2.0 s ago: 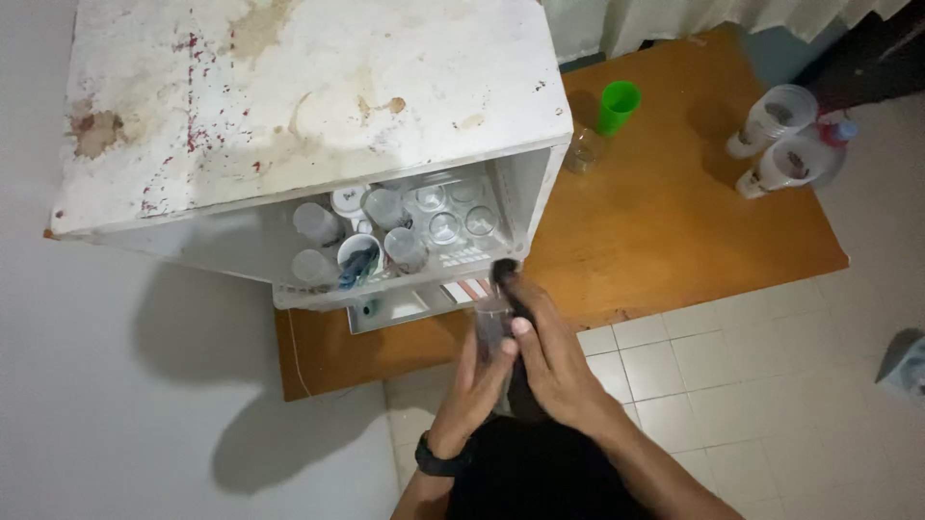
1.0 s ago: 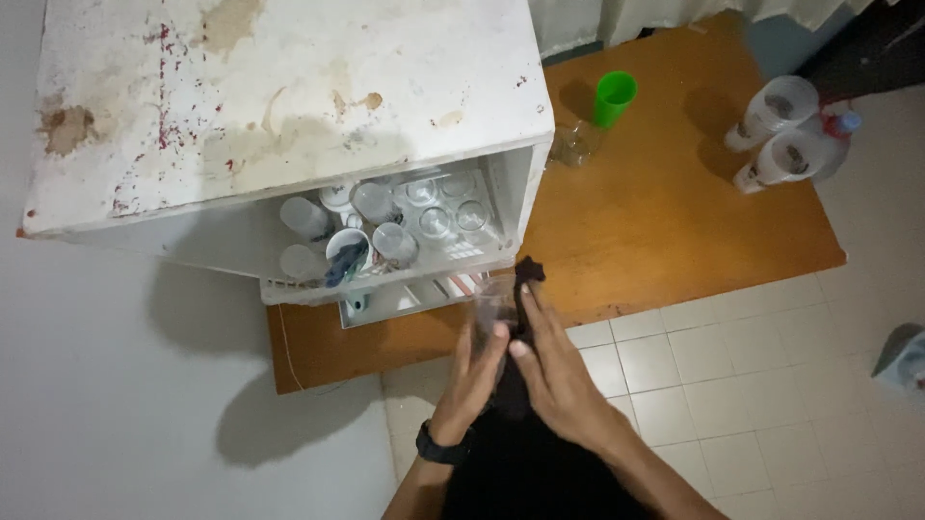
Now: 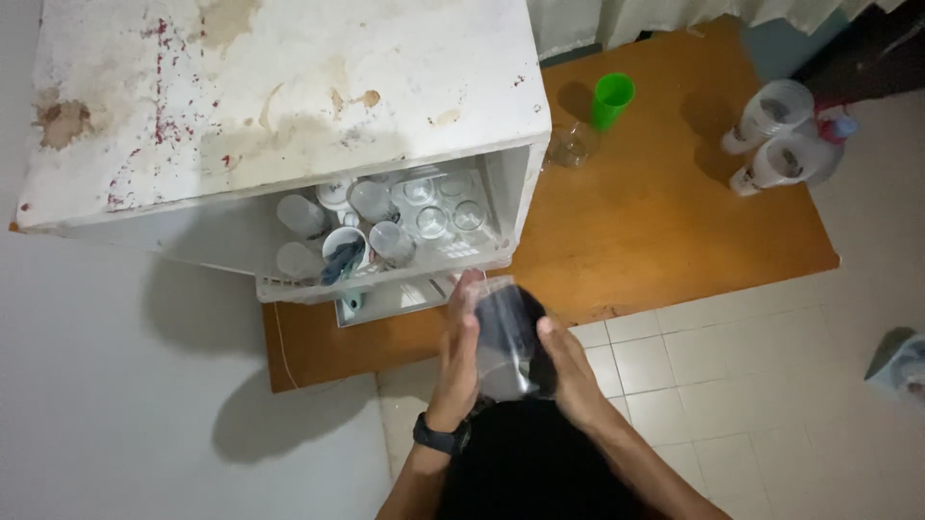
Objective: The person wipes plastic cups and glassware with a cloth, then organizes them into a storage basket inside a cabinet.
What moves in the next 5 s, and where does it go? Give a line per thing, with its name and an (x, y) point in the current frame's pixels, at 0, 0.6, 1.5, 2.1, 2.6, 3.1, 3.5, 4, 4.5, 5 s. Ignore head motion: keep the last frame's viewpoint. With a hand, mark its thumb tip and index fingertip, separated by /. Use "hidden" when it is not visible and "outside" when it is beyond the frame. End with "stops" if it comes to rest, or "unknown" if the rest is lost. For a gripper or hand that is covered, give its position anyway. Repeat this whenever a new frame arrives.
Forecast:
clear plastic cup: (506, 341) (521, 350) (528, 304) (496, 294) (554, 368) (507, 355) (486, 337) (409, 307) (372, 272) (329, 232)
black cloth: (532, 335) (516, 312) (513, 294) (540, 337) (563, 301) (582, 263) stops
white plastic storage basket: (387, 233) (387, 233) (387, 233) (387, 233) (387, 233) (387, 233) (387, 233) (387, 233) (399, 233) (398, 251)
left hand: (469, 315)/(472, 275) (487, 326)/(513, 305) (483, 277)/(510, 274) (482, 284)/(463, 267) (566, 354)/(550, 324) (529, 353)/(487, 320) (481, 374)/(439, 321) (339, 272)/(356, 273) (352, 273)/(358, 266) (351, 312)/(358, 301)
right hand: (540, 316)/(515, 300) (526, 311)/(510, 289) (507, 343)/(498, 317) (559, 343)/(541, 317) (592, 307)/(567, 285) (573, 290)/(571, 282) (464, 352)/(474, 299) (352, 330)/(376, 273) (308, 304)/(322, 247) (268, 249)/(275, 198)

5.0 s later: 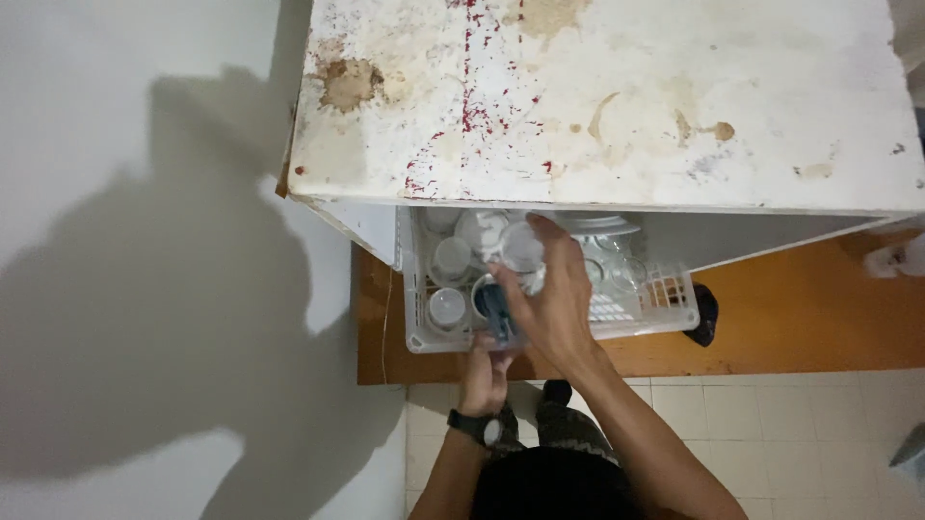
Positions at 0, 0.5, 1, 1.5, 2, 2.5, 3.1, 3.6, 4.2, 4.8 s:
clear plastic cup: (512, 251) (447, 232) (443, 234) (482, 180) stops
white plastic storage basket: (543, 277) (552, 286) (548, 289) (550, 292) (542, 278) (547, 271) (586, 259) stops
left hand: (488, 333)/(494, 322) (497, 362)/(509, 356) (493, 362)/(502, 349) (495, 350)/(503, 348) (478, 321)/(488, 317) (474, 299)/(482, 294) (504, 335)/(524, 323) (802, 339)/(797, 346) (900, 251)/outside (911, 246)/outside
right hand: (499, 268)/(536, 219) (449, 247)/(467, 192) (444, 253)/(451, 205) (590, 375)/(590, 375) (598, 329)/(588, 342) (596, 305)/(587, 319) (623, 331)/(616, 331) (909, 328)/(908, 327) outside outside

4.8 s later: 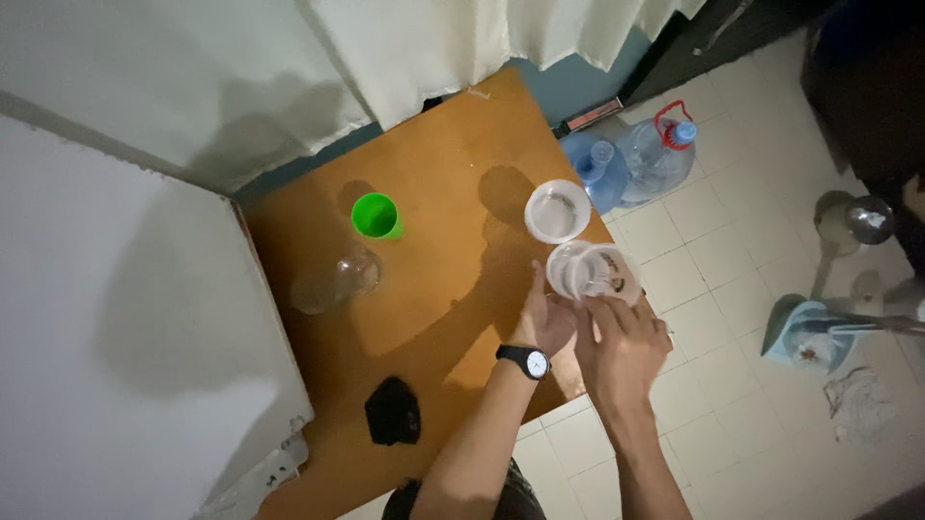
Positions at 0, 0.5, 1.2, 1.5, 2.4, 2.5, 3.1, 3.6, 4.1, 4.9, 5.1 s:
clear plastic cup: (600, 276) (411, 423) outside outside outside outside outside outside outside outside outside
black cloth: (392, 412) (392, 412) (356, 450) outside outside outside outside outside outside outside outside
left hand: (534, 263)/(582, 271) (390, 463)/(376, 415) outside outside outside outside outside outside outside outside outside
right hand: (584, 304)/(588, 303) (450, 441)/(445, 448) (341, 472)/(348, 458) outside outside outside outside outside outside outside outside

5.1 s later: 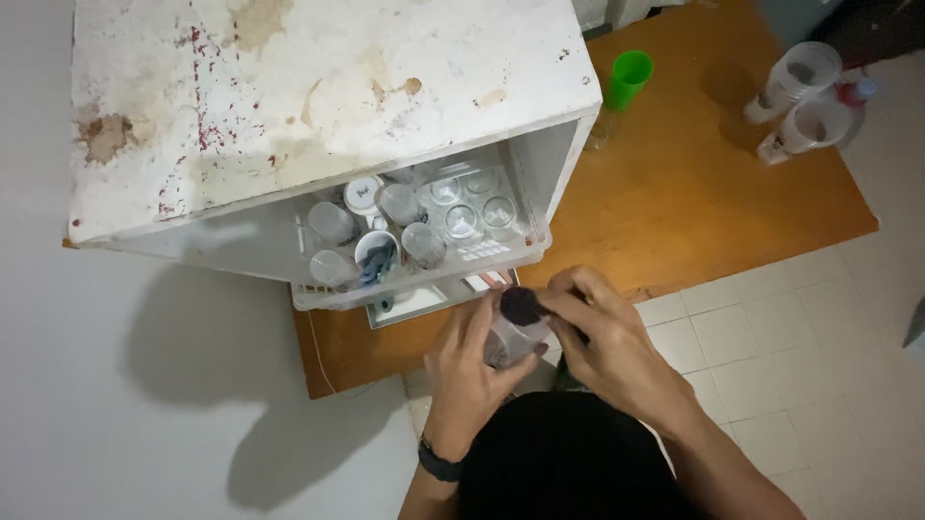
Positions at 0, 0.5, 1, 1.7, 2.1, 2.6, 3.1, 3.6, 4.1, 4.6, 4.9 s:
clear plastic cup: (515, 329) (518, 338) (492, 351) (511, 342) (522, 351) (518, 337) (501, 342) (509, 341) (476, 322) (489, 318) (499, 332)
black cloth: (523, 306) (530, 324) (516, 307) (529, 312) (536, 280) (529, 286) (510, 296) (513, 295) (549, 318) (504, 361) (504, 333)
left hand: (540, 347)/(498, 287) (541, 363)/(503, 288) (467, 347)/(473, 279) (481, 326)/(477, 279) (518, 345)/(516, 309) (495, 328)/(505, 293) (494, 333)/(491, 290) (500, 328)/(516, 310) (438, 305)/(489, 303) (451, 306)/(481, 283) (474, 308)/(469, 275)
right hand: (546, 323)/(534, 298) (549, 342)/(534, 317) (532, 340)/(521, 312) (543, 316)/(521, 303) (550, 310)/(533, 273) (533, 315)/(527, 270) (521, 350)/(515, 299) (521, 343)/(509, 300) (559, 332)/(541, 303) (517, 380)/(493, 338) (507, 356)/(497, 328)

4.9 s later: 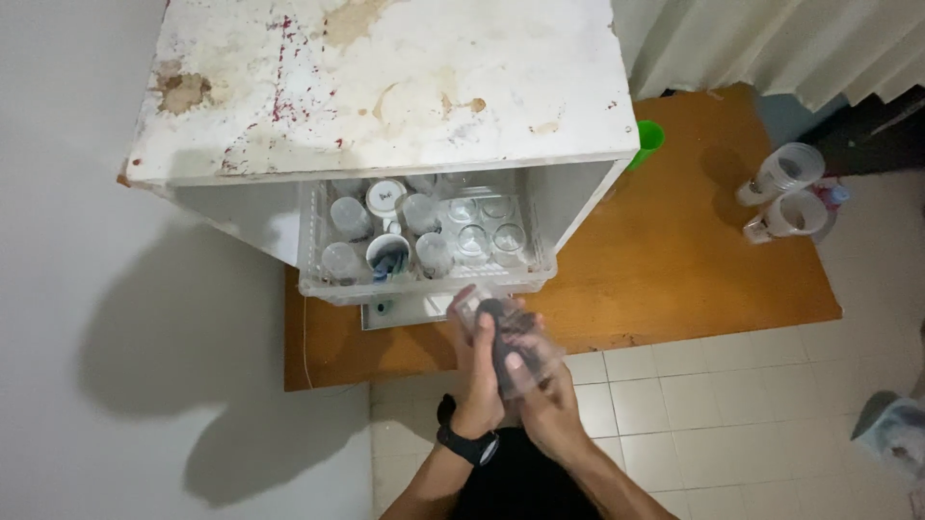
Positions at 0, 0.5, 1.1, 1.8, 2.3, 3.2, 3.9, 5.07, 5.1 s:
clear plastic cup: (504, 341) (530, 342) (494, 348) (464, 324) (510, 358) (510, 363) (556, 394) (559, 377) (559, 378)
black cloth: (504, 347) (513, 311) (487, 359) (545, 387) (523, 341) (513, 340) (571, 334) (577, 344) (580, 346)
left hand: (486, 314)/(480, 286) (484, 320)/(484, 279) (485, 318)/(472, 279) (463, 310)/(432, 276) (502, 330)/(501, 287) (488, 317)/(526, 313) (566, 359)/(573, 342) (547, 326)/(595, 352) (546, 325)/(592, 351)
right hand: (505, 368)/(498, 341) (522, 376)/(507, 328) (505, 404)/(498, 343) (562, 387)/(557, 359) (538, 331)/(518, 314) (541, 385)/(537, 341) (594, 324)/(583, 310) (609, 338)/(599, 322) (608, 342)/(598, 323)

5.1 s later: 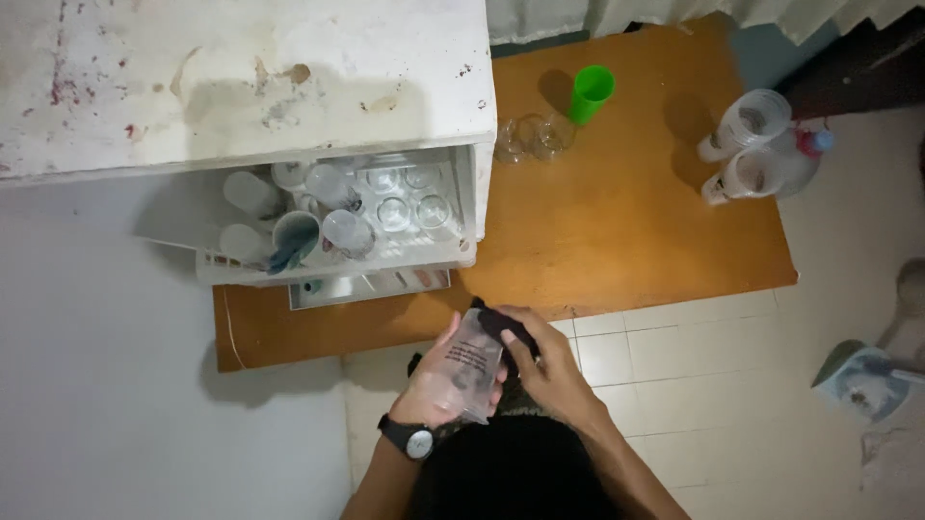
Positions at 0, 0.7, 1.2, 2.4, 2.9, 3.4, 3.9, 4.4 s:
clear plastic cup: (468, 368) (436, 363) (356, 316) (236, 202) (246, 207) (249, 215) stops
black cloth: (504, 329) (528, 281) (521, 270) stops
white plastic storage basket: (341, 218) (341, 218) (341, 218) (350, 222) (355, 228) (341, 236) stops
left hand: (452, 315)/(498, 345) (416, 345)/(413, 322) (252, 305)/(263, 289) (289, 258)/(309, 255) (290, 274)/(307, 265) (276, 278)/(290, 268) (280, 280)/(291, 278) (292, 277)/(300, 272)
right hand: (508, 339)/(501, 317) (493, 312)/(491, 301) (309, 340)/(333, 272) (183, 214)/(204, 160) (187, 211)/(205, 161) (195, 241)/(201, 204) (373, 277)/(376, 281) (374, 264)/(379, 274)

